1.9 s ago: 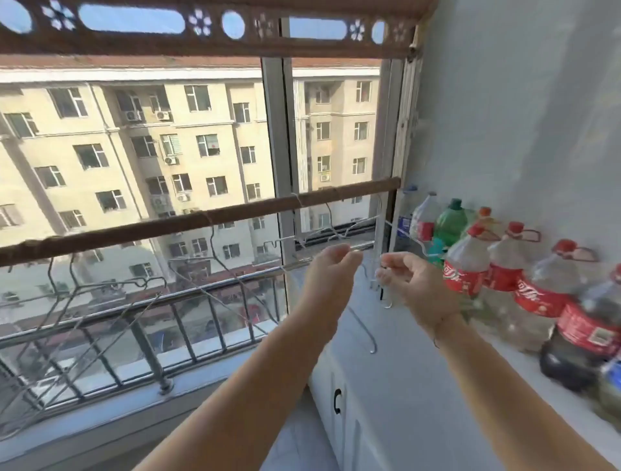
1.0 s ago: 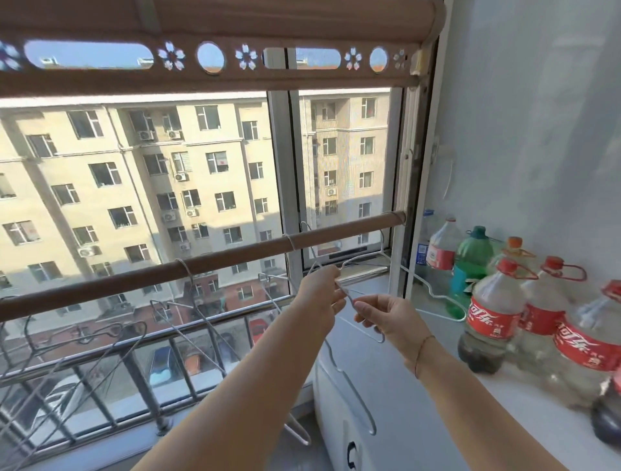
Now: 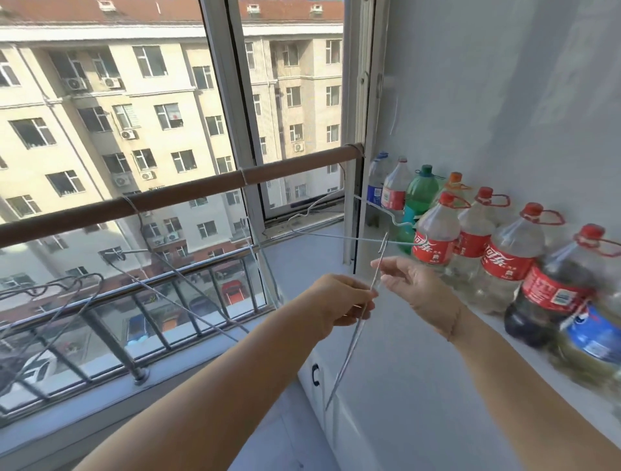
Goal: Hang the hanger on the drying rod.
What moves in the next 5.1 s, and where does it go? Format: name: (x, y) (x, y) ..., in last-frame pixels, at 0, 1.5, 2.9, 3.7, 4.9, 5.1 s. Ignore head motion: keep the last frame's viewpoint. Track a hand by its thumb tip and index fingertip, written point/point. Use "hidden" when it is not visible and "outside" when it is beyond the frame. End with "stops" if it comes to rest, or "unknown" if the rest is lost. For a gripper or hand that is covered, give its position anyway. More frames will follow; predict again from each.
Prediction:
white wire hanger: (357, 325) (304, 240) (290, 222) stops
white wire hanger: (351, 216) (351, 216) (343, 208) (409, 267) (360, 221) (357, 224)
left hand: (374, 293)/(377, 295) (301, 209)/(305, 221) (342, 182)/(349, 184) (409, 242)/(410, 247) (370, 182)/(377, 189) (358, 177)/(369, 196)
right hand: (381, 275)/(371, 263) (295, 224)/(295, 223) (375, 212)/(366, 208) (410, 237)/(404, 226) (375, 200)/(366, 207) (370, 207)/(361, 215)

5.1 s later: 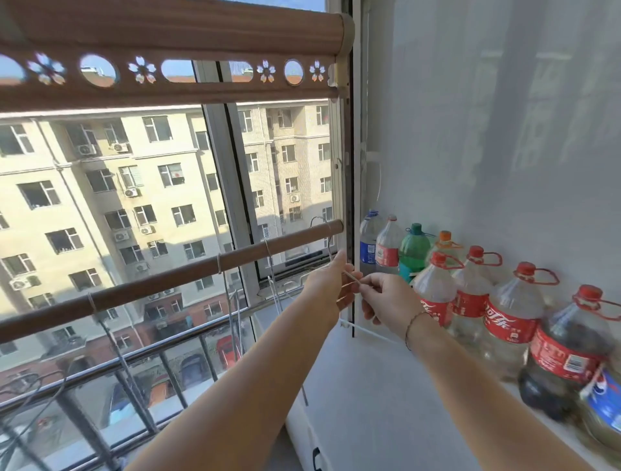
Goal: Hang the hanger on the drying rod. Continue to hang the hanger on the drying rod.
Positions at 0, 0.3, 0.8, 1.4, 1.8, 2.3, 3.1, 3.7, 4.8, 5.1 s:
white wire hanger: (349, 301) (345, 303) (337, 293) stops
gray wire hanger: (233, 325) (233, 325) (233, 325) (233, 343) (275, 465) outside (281, 391) (269, 362) (105, 415) (105, 415)
gray wire hanger: (121, 374) (121, 374) (121, 374) (121, 374) (121, 374) (121, 374) (121, 374) (121, 374) (121, 374) outside
left hand: (347, 252)/(359, 269) (335, 259)/(347, 283) (199, 315)/(220, 323) (208, 306)/(232, 313) (258, 409)/(263, 408) outside (262, 353)/(281, 363) (234, 300)/(252, 312) outside outside
right hand: (360, 282)/(352, 291) (358, 291)/(351, 291) (225, 379)/(234, 339) (229, 362)/(218, 342) (281, 446)/(270, 438) outside (265, 378)/(249, 387) (237, 322)/(224, 330) outside outside

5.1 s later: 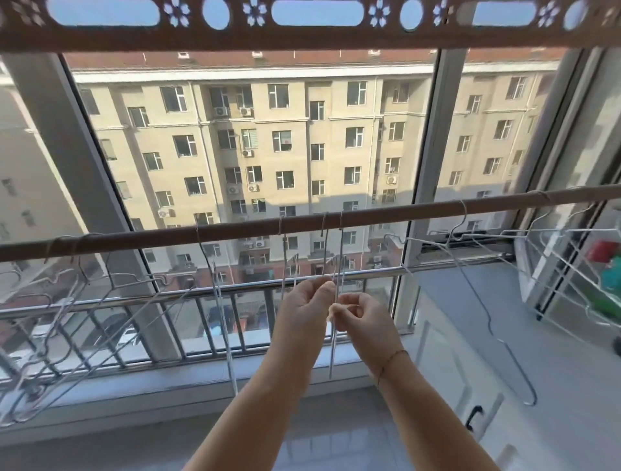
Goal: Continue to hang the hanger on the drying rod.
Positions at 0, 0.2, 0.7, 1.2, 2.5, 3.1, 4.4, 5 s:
gray wire hanger: (336, 296) (333, 293) (340, 287) (356, 329) (418, 293) stops
gray wire hanger: hidden hidden (333, 294) (333, 294) (333, 294) (333, 294) (362, 339) (402, 335)
left hand: (331, 282)/(344, 280) (340, 278)/(343, 271) (350, 275)/(365, 274) (374, 303)/(384, 307) (428, 272)/(420, 257) (301, 272)/(307, 256) (341, 354)/(349, 350) (356, 298)/(350, 287)
right hand: (327, 303)/(333, 303) (330, 306)/(332, 301) (345, 279)/(346, 288) (370, 333)/(373, 340) (444, 272)/(433, 280) (338, 318)/(339, 296) (378, 340)/(377, 317) (428, 332)/(422, 347)

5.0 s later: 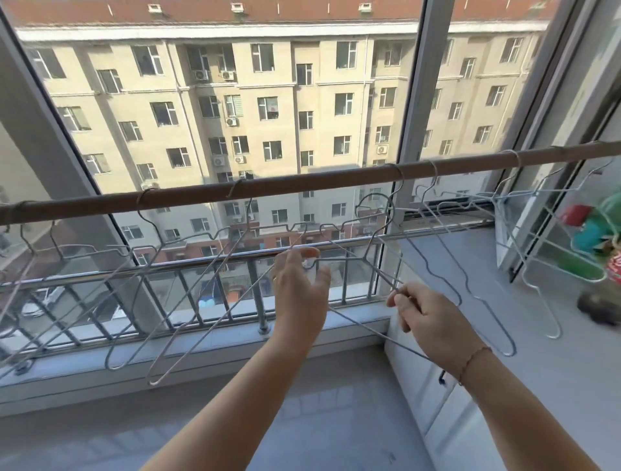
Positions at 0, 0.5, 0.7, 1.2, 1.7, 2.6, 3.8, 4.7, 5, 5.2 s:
gray wire hanger: (369, 296) (366, 261) (365, 259) (369, 254) (369, 254) (369, 254) hidden hidden hidden hidden
white wire hanger: (228, 282) (228, 282) (228, 282) (228, 282) (205, 294) (276, 337) (308, 270) hidden hidden hidden
gray wire hanger: hidden hidden hidden hidden hidden hidden hidden outside outside (15, 295)
left hand: (326, 262)/(321, 251) (351, 252)/(349, 243) (332, 253)/(334, 244) (226, 254)/(237, 253) (250, 245)/(252, 248) (280, 285)/(277, 293) (304, 236)/(311, 230) (18, 264)/(29, 248) outside (2, 286)/(27, 271)
right hand: (396, 292)/(389, 307) (389, 247)/(377, 254) (390, 257)/(385, 253) (224, 307)/(236, 289) (220, 276)/(218, 286) (334, 348)/(318, 354) (334, 261)/(348, 228) (36, 299)/(49, 265) outside/(33, 300) (6, 319)/(36, 299)

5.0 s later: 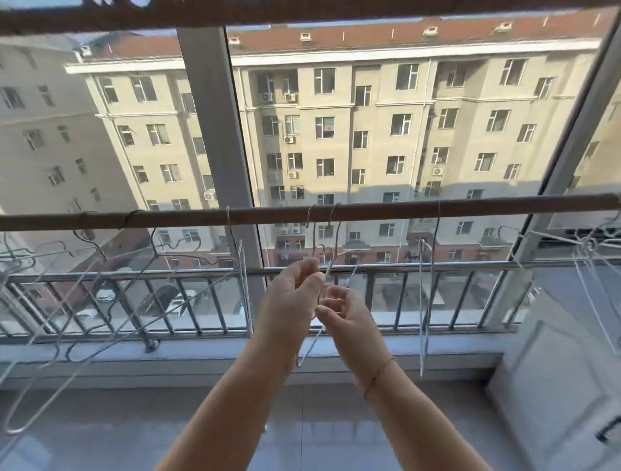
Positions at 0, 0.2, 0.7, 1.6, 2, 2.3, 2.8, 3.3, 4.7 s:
gray wire hanger: (325, 286) (331, 283) (369, 290) (399, 357) (419, 329) (433, 315) (429, 288) (409, 285) (409, 285)
pale pink wire hanger: (310, 282) (310, 282) (310, 282) (310, 282) (310, 282) (310, 282) (310, 282) (310, 282) (290, 337)
left hand: (320, 269)/(324, 253) (338, 274)/(337, 263) (362, 258)/(371, 264) (374, 313)/(384, 310) (414, 285)/(412, 301) (427, 280)/(430, 275) (431, 277)/(421, 258) (307, 264)/(311, 244) (319, 314)/(326, 312)
right hand: (313, 306)/(322, 288) (316, 303)/(322, 288) (363, 287)/(357, 278) (418, 339)/(417, 355) (433, 327)/(427, 334) (441, 305)/(428, 309) (427, 279)/(415, 290) (424, 284)/(431, 254) (342, 312)/(342, 293)

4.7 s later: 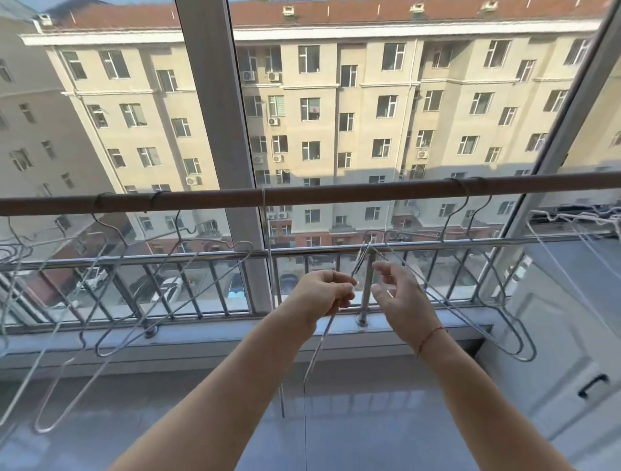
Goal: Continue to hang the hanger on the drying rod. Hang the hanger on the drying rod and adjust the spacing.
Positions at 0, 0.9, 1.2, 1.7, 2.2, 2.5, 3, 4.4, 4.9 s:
pale pink wire hanger: (340, 306) (431, 274) (434, 262) (430, 251) hidden hidden hidden hidden hidden
white wire hanger with dark hook: (175, 272) (175, 272) (175, 272) (175, 272) (175, 272) (175, 272) (179, 277) (204, 321) (240, 304)
left hand: (350, 286)/(357, 285) (438, 235)/(441, 230) (444, 231)/(448, 235) (405, 227)/(391, 215) (143, 245)/(148, 229) (124, 260)/(145, 258) (171, 244)/(182, 251) (189, 289)/(193, 295) (222, 261)/(227, 260)
right hand: (372, 284)/(369, 266) (456, 256)/(440, 246) (446, 246)/(433, 236) (428, 243)/(422, 216) (197, 307)/(188, 280) (133, 309)/(155, 284) (162, 266)/(160, 260) (231, 315)/(218, 325) (258, 294)/(237, 306)

